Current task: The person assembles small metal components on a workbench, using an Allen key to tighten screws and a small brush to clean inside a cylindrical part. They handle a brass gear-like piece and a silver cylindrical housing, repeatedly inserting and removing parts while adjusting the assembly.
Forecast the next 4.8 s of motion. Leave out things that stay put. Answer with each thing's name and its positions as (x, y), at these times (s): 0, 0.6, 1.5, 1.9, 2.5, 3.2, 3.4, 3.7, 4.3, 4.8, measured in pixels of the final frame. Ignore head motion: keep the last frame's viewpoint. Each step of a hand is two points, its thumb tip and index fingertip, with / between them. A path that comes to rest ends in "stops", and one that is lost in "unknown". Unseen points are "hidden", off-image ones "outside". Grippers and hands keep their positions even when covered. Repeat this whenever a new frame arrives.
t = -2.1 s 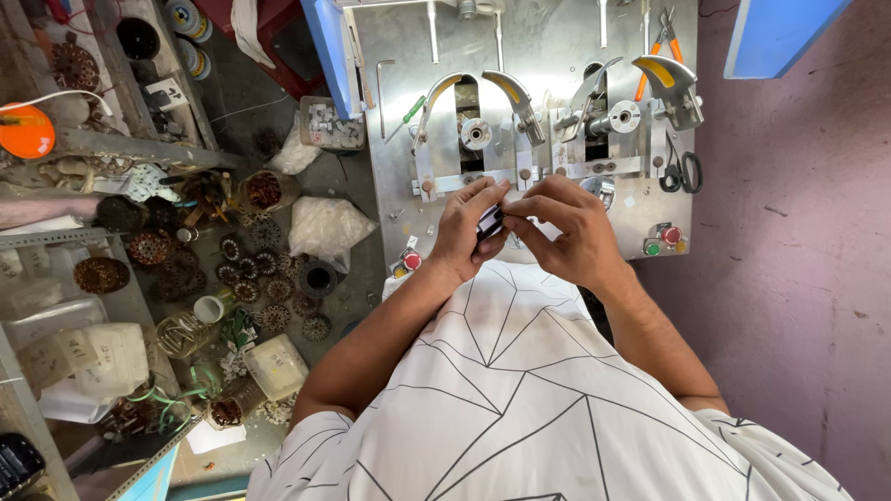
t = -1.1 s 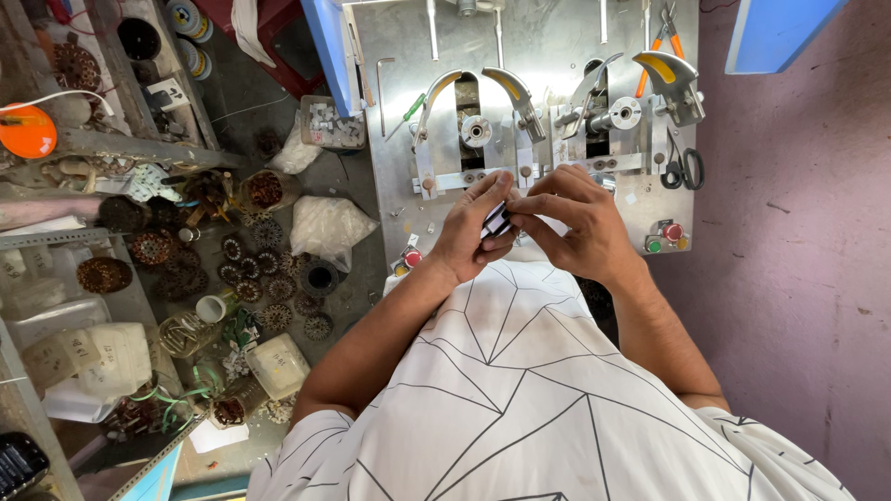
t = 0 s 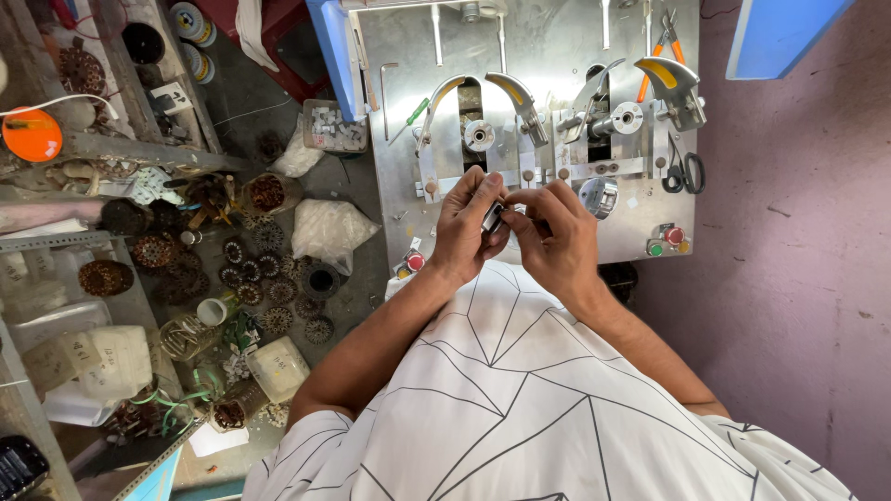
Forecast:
small square metal block: (493, 217) (488, 209) outside hidden hidden hidden hidden hidden hidden hidden
round metal base disc: hidden hidden (526, 211) (526, 211) (526, 211) (526, 211) (536, 209) (539, 212) (535, 218) (540, 224)
left hand: (493, 176)/(488, 201) (479, 164)/(491, 184) (471, 144)/(507, 160) (470, 143)/(499, 156) (463, 175)/(474, 175) (493, 244)/(477, 208) (527, 236)/(501, 190) stops
right hand: (508, 211)/(511, 197) (497, 232)/(495, 196) outside unknown

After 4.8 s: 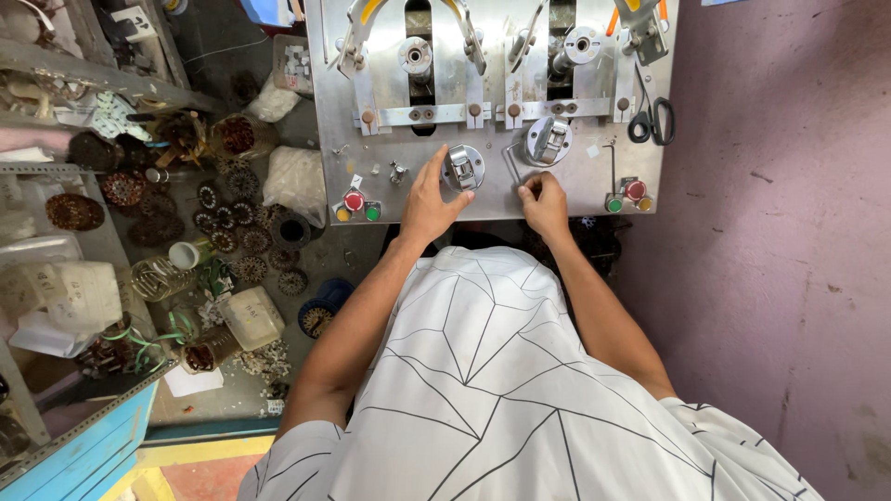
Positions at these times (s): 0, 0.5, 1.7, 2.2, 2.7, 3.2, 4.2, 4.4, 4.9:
silver Allen key: (512, 167) (579, 162) (452, 170) (430, 156) (414, 148) (429, 157) (456, 172) (452, 175) (437, 173)
round metal base disc: (464, 170) (466, 169) (432, 156) (417, 145) (405, 153) (380, 172) (437, 160) (432, 163) (422, 172)
slotted metal insert block: (461, 167) (463, 168) (429, 158) (414, 147) (400, 153) (376, 172) (432, 159) (429, 162) (417, 174)
left hand: (471, 195)/(443, 143) (475, 193)/(454, 137) (451, 184)/(437, 141) (447, 176)/(433, 132) (432, 178)/(430, 139) (404, 200)/(428, 153) (449, 193)/(457, 142) (452, 194)/(450, 141) (442, 204)/(447, 153)
right hand: (519, 188)/(528, 185) (544, 176)/(555, 177) (471, 174)/(462, 158) (457, 168)/(454, 152) (458, 173)/(437, 150) (462, 148)/(452, 137) (470, 188)/(470, 168) (466, 189)/(469, 169) (471, 201)/(458, 176)

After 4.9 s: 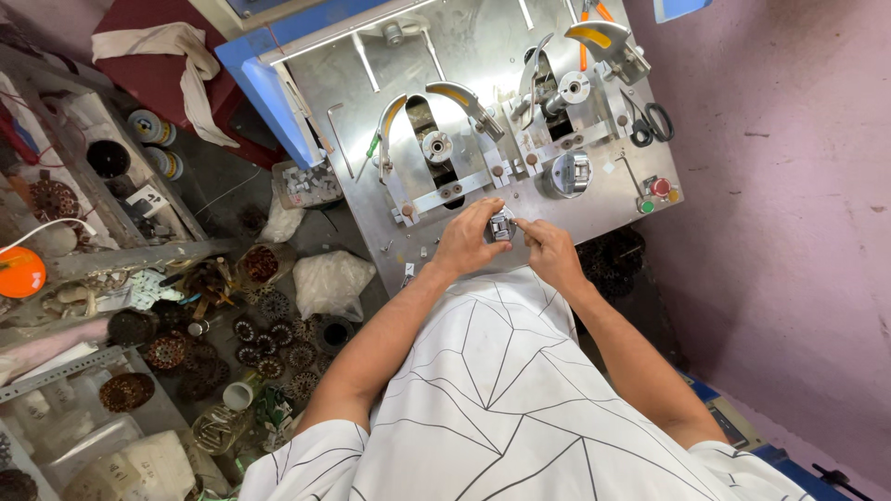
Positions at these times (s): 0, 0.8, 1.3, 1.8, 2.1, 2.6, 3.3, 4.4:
silver Allen key: (517, 223) (524, 232) (517, 223) (523, 212) (537, 192) (524, 211) stops
right hand: (534, 237)/(515, 219) (519, 237)/(515, 217) (529, 236)/(512, 216) (536, 220)/(518, 212) (537, 195)/(539, 188) (525, 210)/(525, 206) (517, 210)/(520, 205) (517, 208)/(511, 193)

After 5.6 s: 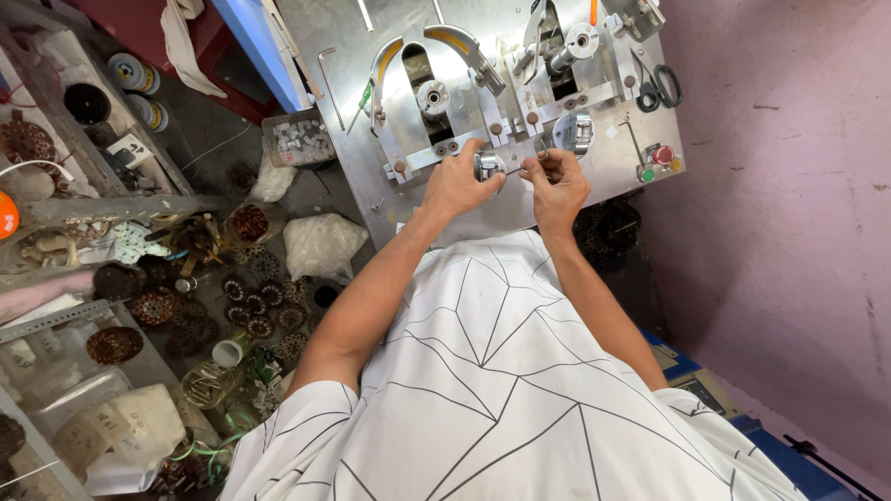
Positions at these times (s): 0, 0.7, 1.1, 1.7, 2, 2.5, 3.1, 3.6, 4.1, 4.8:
silver Allen key: (519, 170) (511, 164) (526, 160) (506, 160) (519, 158) (511, 158) (524, 161) (546, 161) (534, 164) (501, 111)
left hand: (501, 179)/(481, 145) (498, 195)/(488, 150) (497, 196)/(488, 151) (499, 192)/(487, 152) (496, 197)/(487, 151) (496, 198)/(489, 153) (500, 199)/(494, 150) (477, 185)/(467, 164) (480, 190)/(472, 161) (450, 125)/(440, 119)
right hand: (529, 158)/(538, 156) (509, 164)/(515, 162) (505, 166)/(527, 153) (504, 165)/(506, 151) (500, 167)/(522, 152) (512, 161)/(506, 154) (511, 164)/(526, 156) (526, 161)/(531, 156) (517, 164)/(522, 158) (489, 111)/(496, 105)

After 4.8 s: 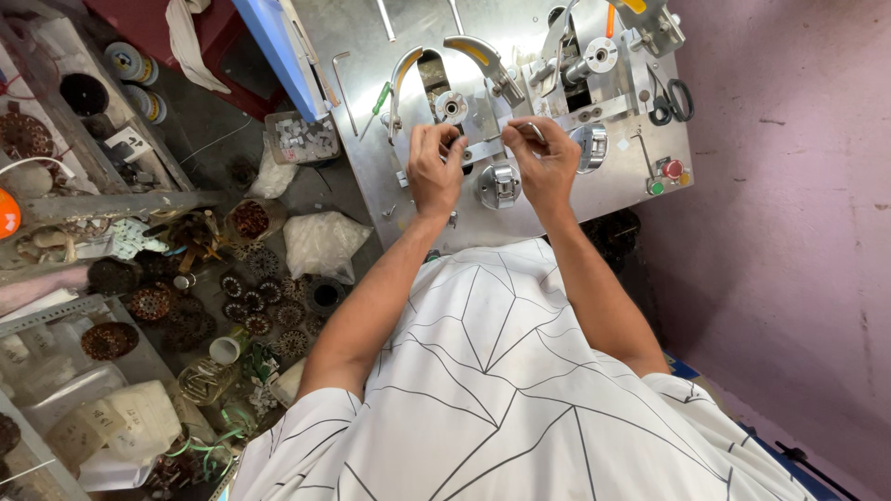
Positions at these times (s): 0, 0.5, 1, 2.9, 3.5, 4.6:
silver Allen key: (518, 131) (498, 88) (541, 129) hidden (634, 145) (640, 142)
slotted metal insert block: (504, 186) (504, 186) (504, 186) (453, 202) (464, 206) (503, 198)
round steel fixture with jaws: hidden hidden hidden outside (606, 164) (617, 144)
left hand: (464, 141)/(455, 134) (446, 109)/(440, 101) (455, 175)/(446, 158) (471, 199)/(456, 188) (477, 213)/(457, 197) (514, 210)/(490, 189)
right hand: (506, 130)/(512, 124) (484, 88)/(488, 83) (535, 136)/(537, 123) outside (599, 164)/(628, 143) (606, 150)/(636, 137)

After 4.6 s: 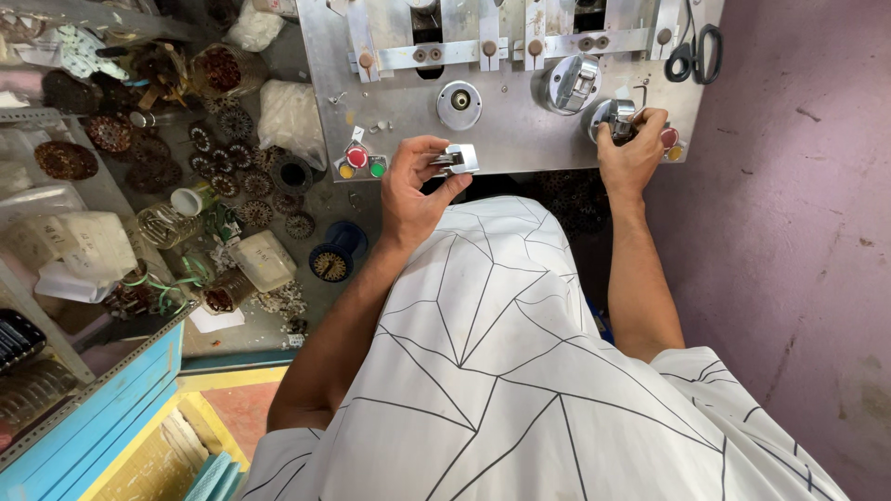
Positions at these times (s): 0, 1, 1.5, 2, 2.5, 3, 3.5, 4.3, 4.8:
slotted metal insert block: (458, 159) (474, 162) (446, 83) outside outside outside (395, 57) (389, 157) (349, 176)
round steel fixture with jaws: (614, 121) (631, 140) (622, 126) stops
flanged steel fixture with tall jaws: hidden hidden hidden hidden hidden hidden outside (533, 182) (517, 182)
left hand: (467, 176)/(445, 144) (462, 143)/(465, 131) (463, 103)/(458, 94) (453, 57)/(444, 48) (452, 61)/(444, 53) (457, 64)/(447, 56) (428, 97)/(419, 86) (414, 154)/(409, 134) (394, 174)/(376, 158)
right hand: (601, 123)/(637, 117) (635, 109)/(656, 102) outside unknown

